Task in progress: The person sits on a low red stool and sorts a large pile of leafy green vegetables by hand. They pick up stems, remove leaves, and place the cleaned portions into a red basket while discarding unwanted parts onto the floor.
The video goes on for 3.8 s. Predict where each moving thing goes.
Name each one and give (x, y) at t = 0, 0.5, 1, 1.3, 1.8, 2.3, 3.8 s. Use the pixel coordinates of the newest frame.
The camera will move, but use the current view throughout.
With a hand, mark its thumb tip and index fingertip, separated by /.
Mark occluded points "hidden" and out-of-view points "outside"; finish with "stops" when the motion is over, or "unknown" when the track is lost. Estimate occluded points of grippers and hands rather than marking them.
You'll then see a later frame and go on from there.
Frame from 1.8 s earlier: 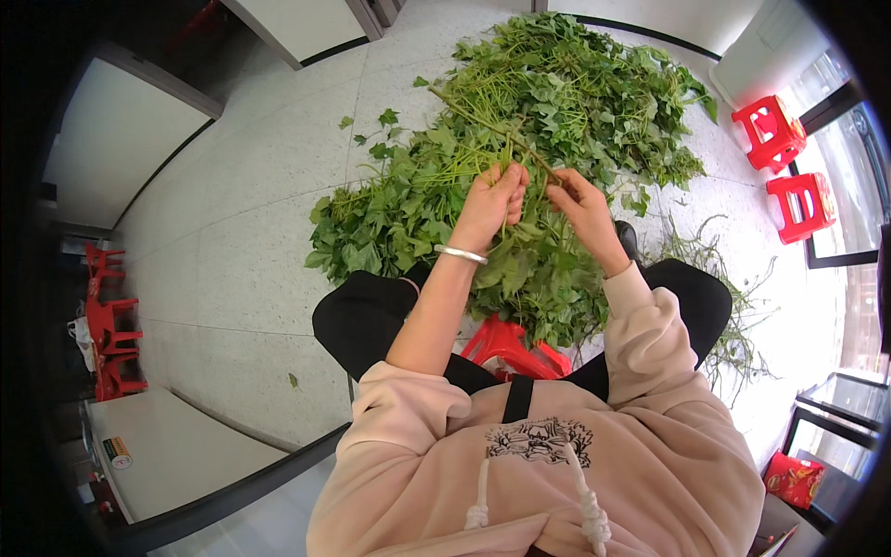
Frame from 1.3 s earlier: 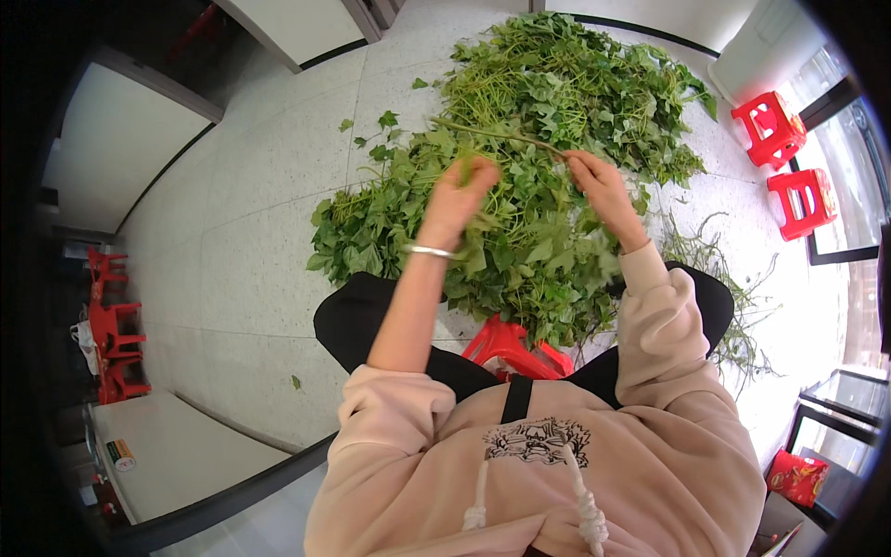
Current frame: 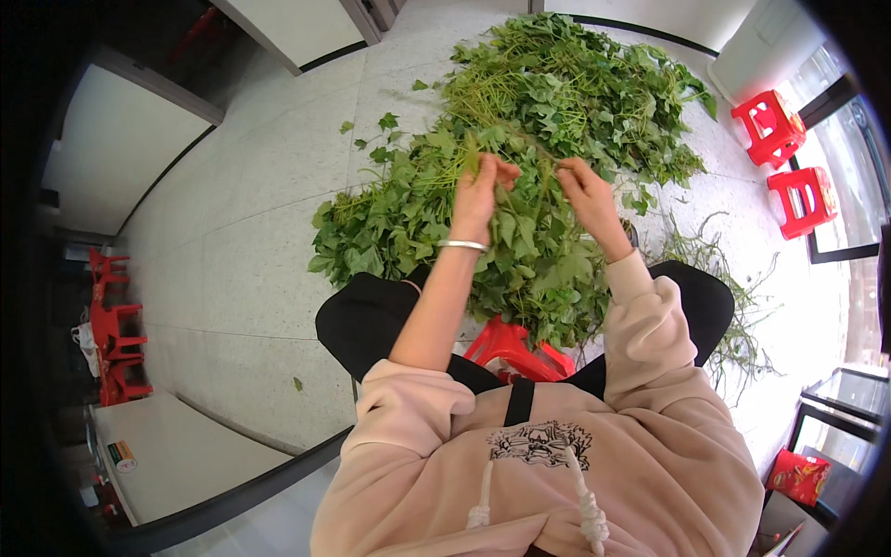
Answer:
long thin vine stem: (512, 148) (551, 165) (538, 136) (529, 160) (549, 145) (533, 140) (537, 146)
handful of green leaf stalks: (501, 206) (510, 229) (469, 195) hidden hidden hidden hidden
small bunch of green leaves: hidden hidden hidden hidden (536, 222) (487, 214) (521, 210)
left hand: (492, 152)/(506, 166) (521, 204)/(523, 232) (537, 192)/(504, 154) (542, 186)/(542, 196) (546, 192)/(537, 198) (507, 184)/(505, 179) (550, 205)/(547, 200)
right hand: (561, 174)/(562, 169) (598, 187)/(598, 184) (566, 171)/(560, 168) (559, 186)/(555, 174) (570, 216)/(577, 208) (587, 192)/(586, 187) (570, 187)/(563, 182)

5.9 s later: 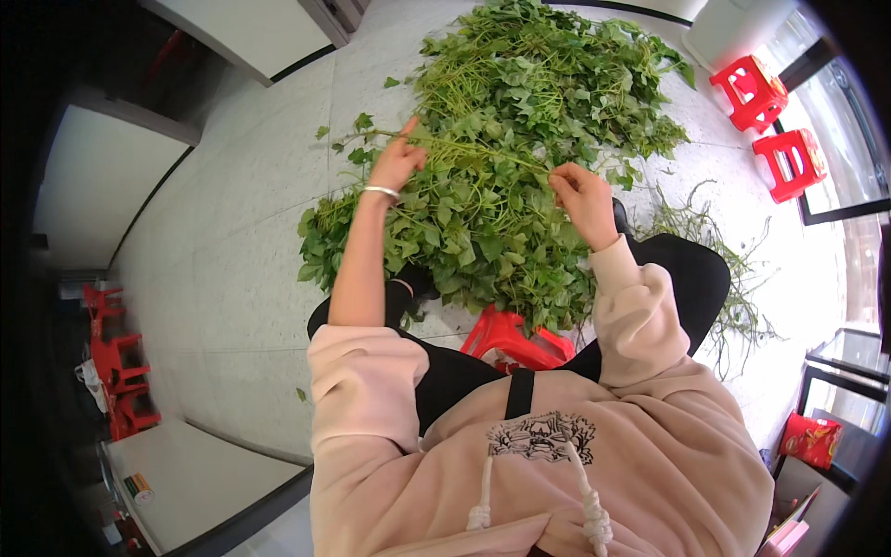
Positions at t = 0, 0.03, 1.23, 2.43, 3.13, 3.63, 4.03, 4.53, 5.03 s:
long thin vine stem: (466, 149) (468, 150) (468, 126) (447, 131) (386, 134) (487, 115) (557, 110) hidden hidden
left hand: (440, 155)/(429, 120) (426, 155)/(412, 122) (464, 115)/(473, 114) (447, 125)/(450, 126) (389, 130)/(393, 132) (494, 145)/(492, 144) (585, 152)/(580, 147) (554, 162)/(548, 161) (514, 126)/(507, 124)
right hand: (548, 180)/(547, 179) (551, 180)/(550, 181) (523, 207)/(520, 213) (523, 198)/(517, 187) (502, 229)/(495, 231) (493, 115)/(487, 116) (571, 112)/(557, 115) (720, 81)/(703, 62) (631, 172)/(615, 174)

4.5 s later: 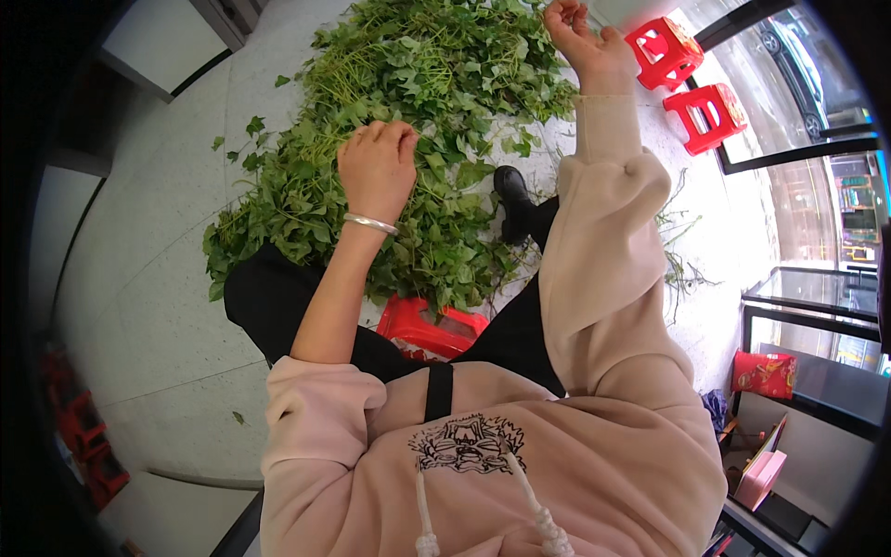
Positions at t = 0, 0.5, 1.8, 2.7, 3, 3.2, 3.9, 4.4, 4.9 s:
short bare vine stem: hidden hidden hidden hidden (410, 225) (392, 219) hidden hidden hidden
left hand: (411, 137)/(405, 138) (363, 108)/(357, 108) (340, 122)/(338, 120) (347, 136)/(345, 131) (346, 137)/(344, 133) (349, 140)/(347, 136) (340, 132)/(338, 132) (331, 126)/(328, 127) (331, 132)/(329, 130)
right hand: (604, 28)/(581, 10) (511, 135)/(493, 139) (476, 217)/(475, 216) (423, 217)/(412, 214) (424, 216)/(421, 218) (411, 194)/(400, 194) (627, 163)/(632, 152) (499, 157)/(488, 157) (466, 205)/(458, 203)

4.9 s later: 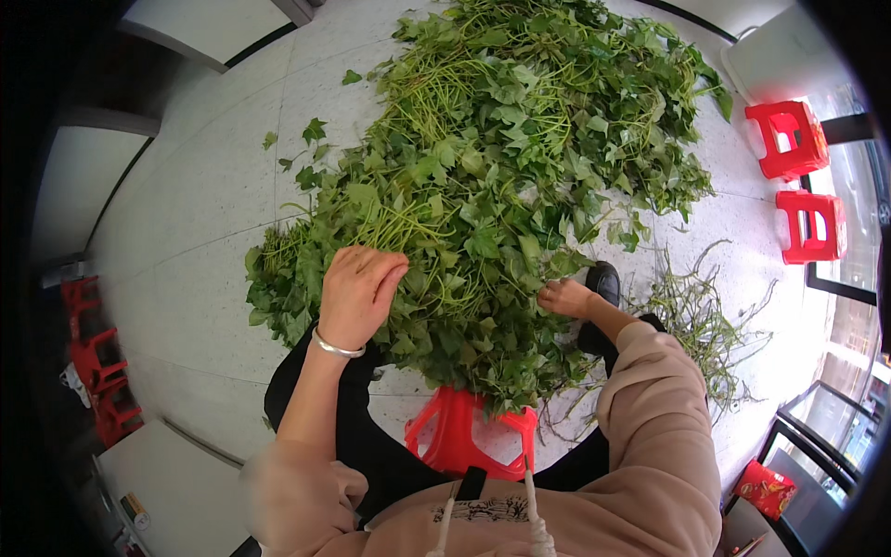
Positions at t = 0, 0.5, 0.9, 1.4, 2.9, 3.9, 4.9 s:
tangled bundle of leafy vines: (512, 95) (512, 95) (512, 95) (540, 95) (561, 108) (547, 113) (547, 113)
thick green vine: hidden hidden hidden hidden hidden (626, 195) (685, 207)
yellow leaf on a long stalk: hidden hidden hidden hidden hidden (694, 272) (652, 261)
left hand: (402, 268)/(399, 263) (389, 244)/(388, 233) (413, 101)/(392, 74) (532, 168)/(520, 136) (500, 207)/(511, 169) (443, 299)/(448, 266) (425, 311)/(428, 283)
right hand: (552, 303)/(544, 300) (597, 132)/(599, 121) (591, 67)/(612, 38) (582, 168)/(575, 143) (570, 204)/(570, 197) (641, 195)/(631, 205) (656, 228)/(637, 227)

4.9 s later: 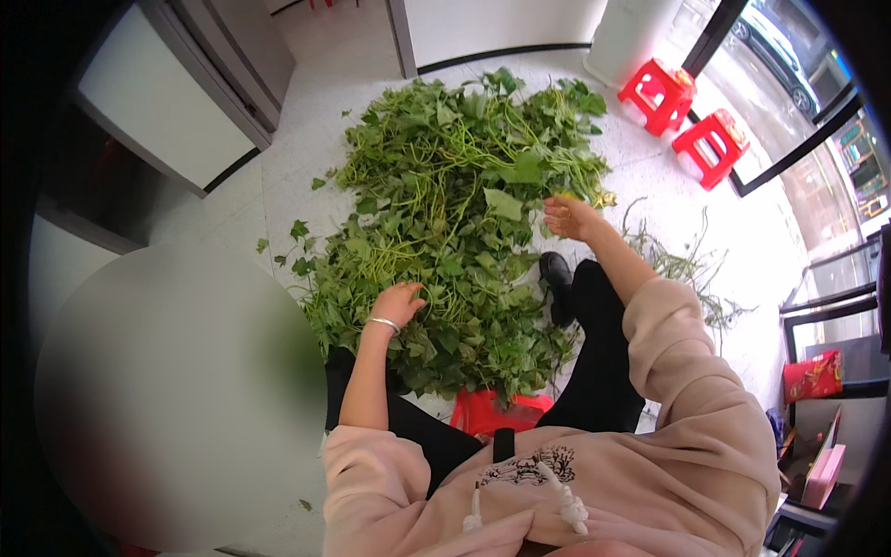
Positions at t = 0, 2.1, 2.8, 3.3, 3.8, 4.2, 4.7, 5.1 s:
thick green vine: (564, 170) (564, 170) (582, 175) (623, 76) (671, 67) (528, 195) (486, 232) (495, 204)
yellow leaf on a long stalk: (568, 201) (568, 201) (568, 201) (560, 107) hidden (568, 307) (561, 371) (419, 450)
left hand: (424, 302)/(422, 285) (346, 96)/(326, 40) (423, 267)/(428, 254) (422, 271)/(426, 262) (398, 292)/(402, 286) (382, 306)/(385, 301) (451, 182)/(442, 172) (374, 221)/(382, 237)
right hand: (558, 191)/(548, 199) (742, 136)/(743, 116) (615, 187)/(610, 194) (650, 60)/(643, 57) unknown

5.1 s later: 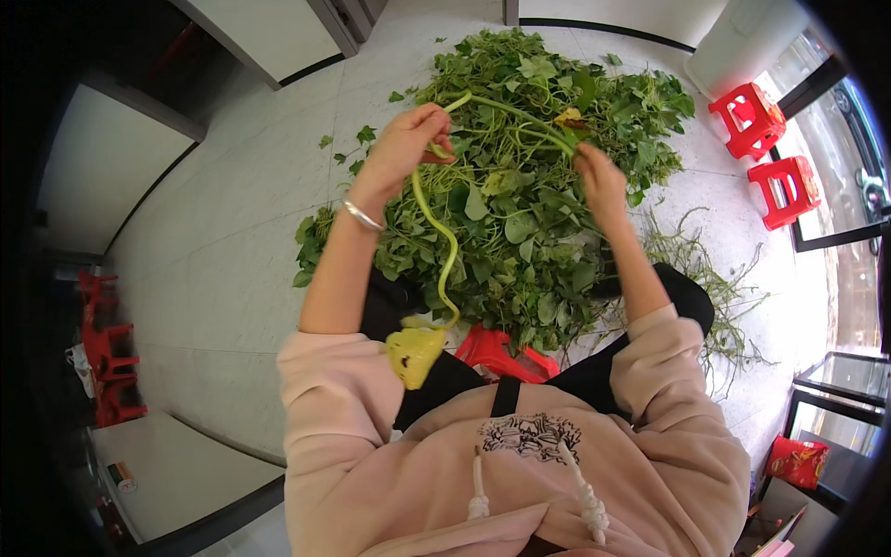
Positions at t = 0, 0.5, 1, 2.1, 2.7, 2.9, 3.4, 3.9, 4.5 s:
thick green vine: (560, 136) (658, 79) (562, 101) (552, 115) (590, 115) (571, 107) (531, 147) (534, 157) (541, 167)
yellow leaf on a long stalk: (418, 348) (373, 365) (474, 308) stops
leafy green side shoot: hidden hidden (526, 194) (508, 192) (417, 204) (433, 229) (383, 231) stops
left hand: (444, 113)/(447, 130) (331, 125)/(341, 132) (551, 136)/(546, 106) (510, 138)/(515, 128) (410, 139)/(406, 132) (470, 170)/(461, 135) (518, 144)/(520, 151) (510, 150)/(507, 162) (554, 171)/(563, 172)
right hand: (579, 160)/(579, 146) (658, 79)/(657, 72) (561, 99)/(556, 93) (553, 119)/(545, 112) (583, 123)/(579, 123) (568, 101)/(564, 103) (558, 168)/(561, 163) (564, 185)/(568, 181) (562, 199)/(568, 194)

